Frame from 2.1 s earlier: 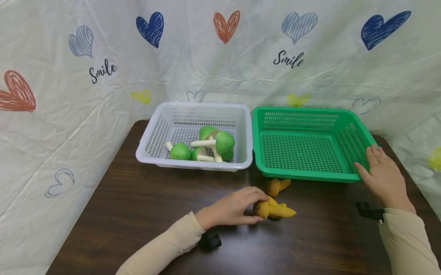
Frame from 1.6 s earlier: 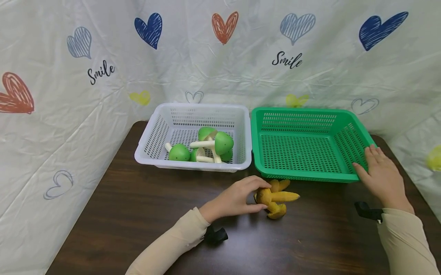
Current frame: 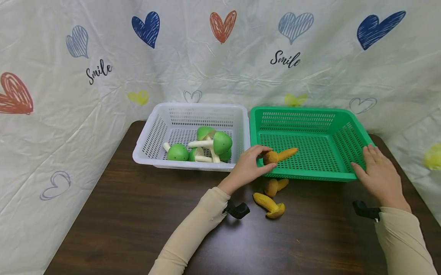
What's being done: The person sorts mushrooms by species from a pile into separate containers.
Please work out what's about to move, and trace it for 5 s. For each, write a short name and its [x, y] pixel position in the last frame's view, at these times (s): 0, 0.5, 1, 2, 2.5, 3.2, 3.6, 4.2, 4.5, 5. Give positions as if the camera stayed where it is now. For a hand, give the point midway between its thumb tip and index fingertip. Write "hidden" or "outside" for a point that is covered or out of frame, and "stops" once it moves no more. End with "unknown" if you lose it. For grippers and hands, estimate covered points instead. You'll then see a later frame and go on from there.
yellow-brown toy mushroom: [279, 157] [277, 160] [272, 148] [291, 143] stops
left hand: [281, 159] [281, 160] [280, 159] [280, 162] [282, 172] [277, 192] [276, 198] [272, 202] [269, 198] [267, 200]

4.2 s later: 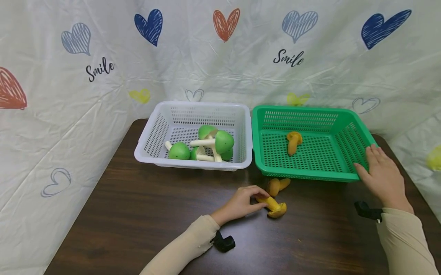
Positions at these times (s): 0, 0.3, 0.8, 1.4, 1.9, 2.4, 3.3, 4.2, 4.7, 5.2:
yellow-brown toy mushroom: [272, 205] [272, 204] [273, 203] [275, 205] [276, 201] [275, 201] [276, 196] [276, 192] [278, 186] [276, 174]
left hand: [274, 202] [271, 198] [269, 200] [270, 202] [272, 200] [272, 197] [272, 192] [272, 188] [272, 182] [270, 171]

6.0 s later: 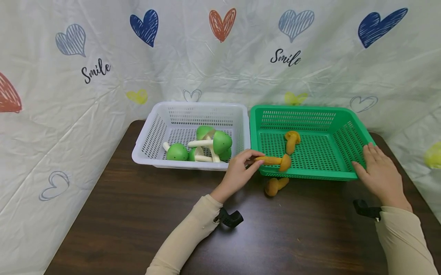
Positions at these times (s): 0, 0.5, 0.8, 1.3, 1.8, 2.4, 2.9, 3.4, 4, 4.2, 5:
left hand: [271, 159] [273, 158] [273, 159] [273, 160] [272, 160] [272, 162] [276, 172] [278, 184] [274, 188] [273, 187] [279, 188]

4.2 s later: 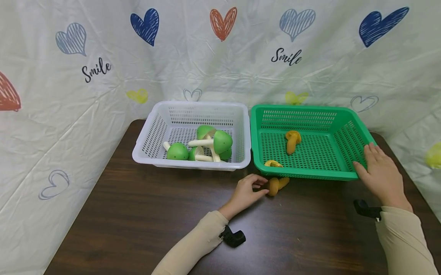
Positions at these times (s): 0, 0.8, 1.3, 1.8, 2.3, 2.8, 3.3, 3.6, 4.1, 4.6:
left hand: [274, 187] [279, 187] [282, 190] [282, 191] [279, 193] [281, 194] [281, 195] [281, 194] [281, 192] [280, 189]

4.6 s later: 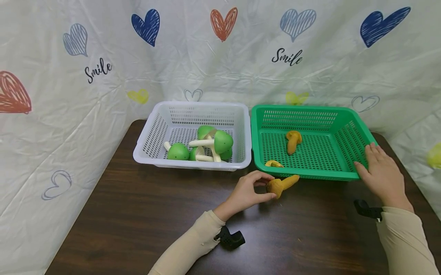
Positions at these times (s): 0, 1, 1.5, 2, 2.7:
yellow-brown toy mushroom: [282, 186] [278, 175] [275, 166] [275, 161] [279, 155]
left hand: [281, 189] [276, 179] [274, 171] [275, 166] [281, 158]

